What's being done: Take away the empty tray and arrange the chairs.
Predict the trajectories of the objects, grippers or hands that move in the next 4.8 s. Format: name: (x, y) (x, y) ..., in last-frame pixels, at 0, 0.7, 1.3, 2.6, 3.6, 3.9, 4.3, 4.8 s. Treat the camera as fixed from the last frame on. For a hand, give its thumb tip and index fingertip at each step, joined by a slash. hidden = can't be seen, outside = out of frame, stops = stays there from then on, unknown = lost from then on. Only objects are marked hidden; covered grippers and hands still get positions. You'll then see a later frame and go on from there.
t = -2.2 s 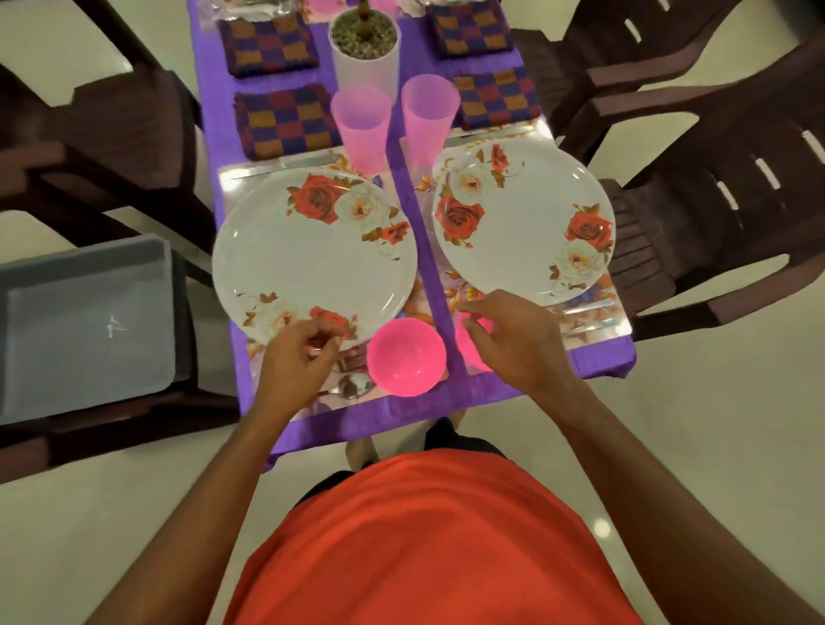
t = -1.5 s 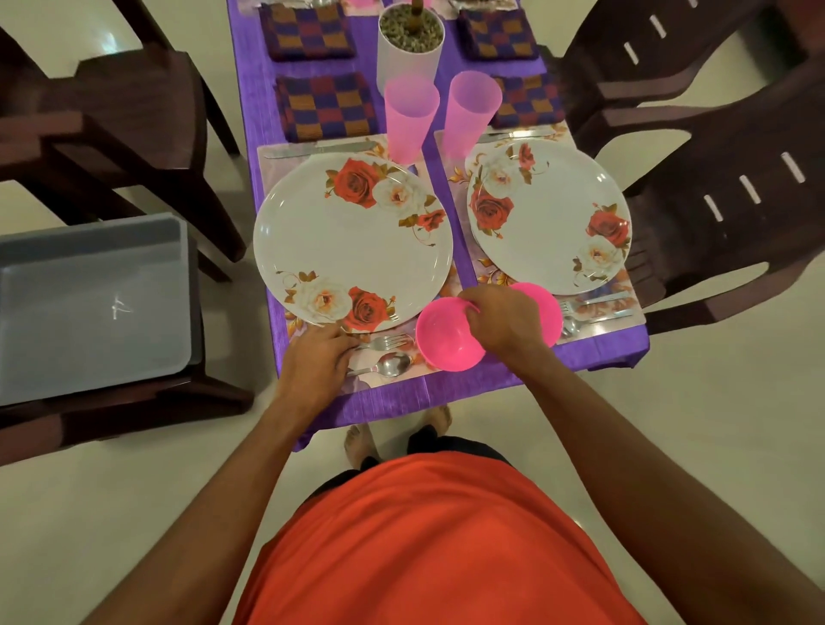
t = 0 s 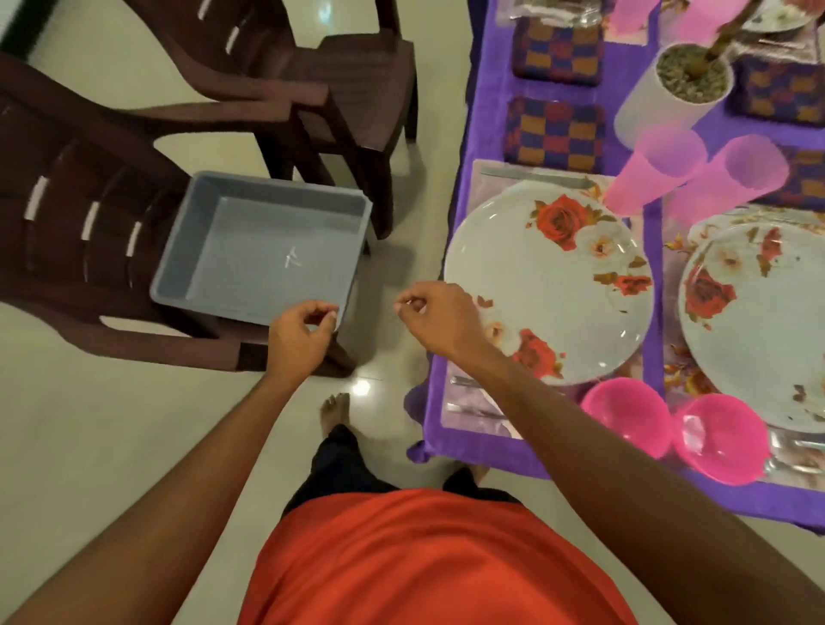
grey plastic tray: (264, 250) (272, 257) (266, 236) (728, 381) outside outside outside outside
left hand: (331, 313)/(335, 309) (182, 247)/(176, 238) (158, 223)/(155, 220) (592, 97)/(601, 88) outside outside outside outside
right hand: (402, 304)/(398, 304) (333, 255)/(364, 240) (348, 231)/(355, 216) outside outside outside outside outside

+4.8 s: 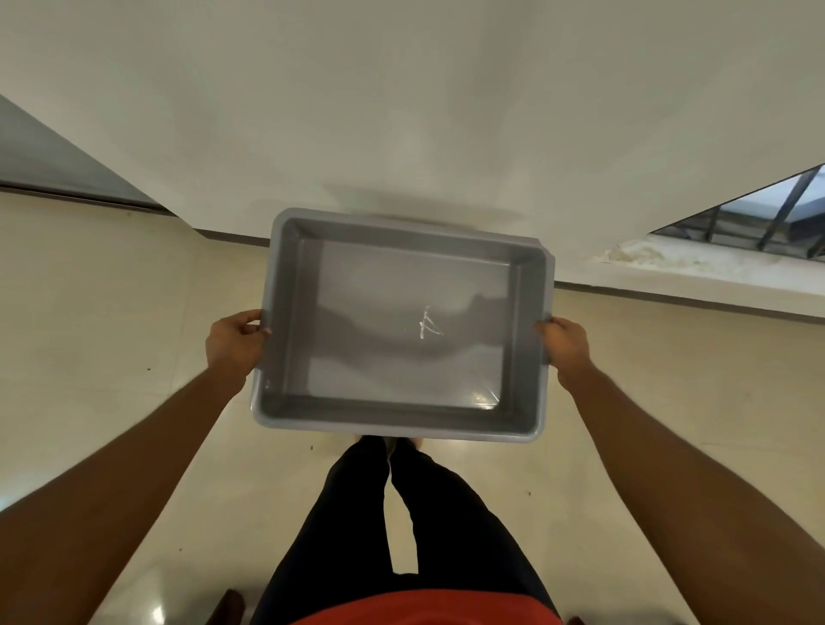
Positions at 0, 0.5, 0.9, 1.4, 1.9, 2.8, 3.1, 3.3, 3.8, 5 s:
grey plastic tray: (405, 325) (392, 313) (390, 317) (357, 342) (357, 342) hidden hidden hidden hidden hidden
left hand: (266, 331)/(264, 313) (259, 312)/(258, 294) (256, 318)/(254, 305) (136, 494)/(147, 475) outside unknown
right hand: (537, 329)/(531, 329) (520, 323)/(518, 320) (510, 328)/(514, 319) (218, 425)/(213, 427) outside outside outside unknown

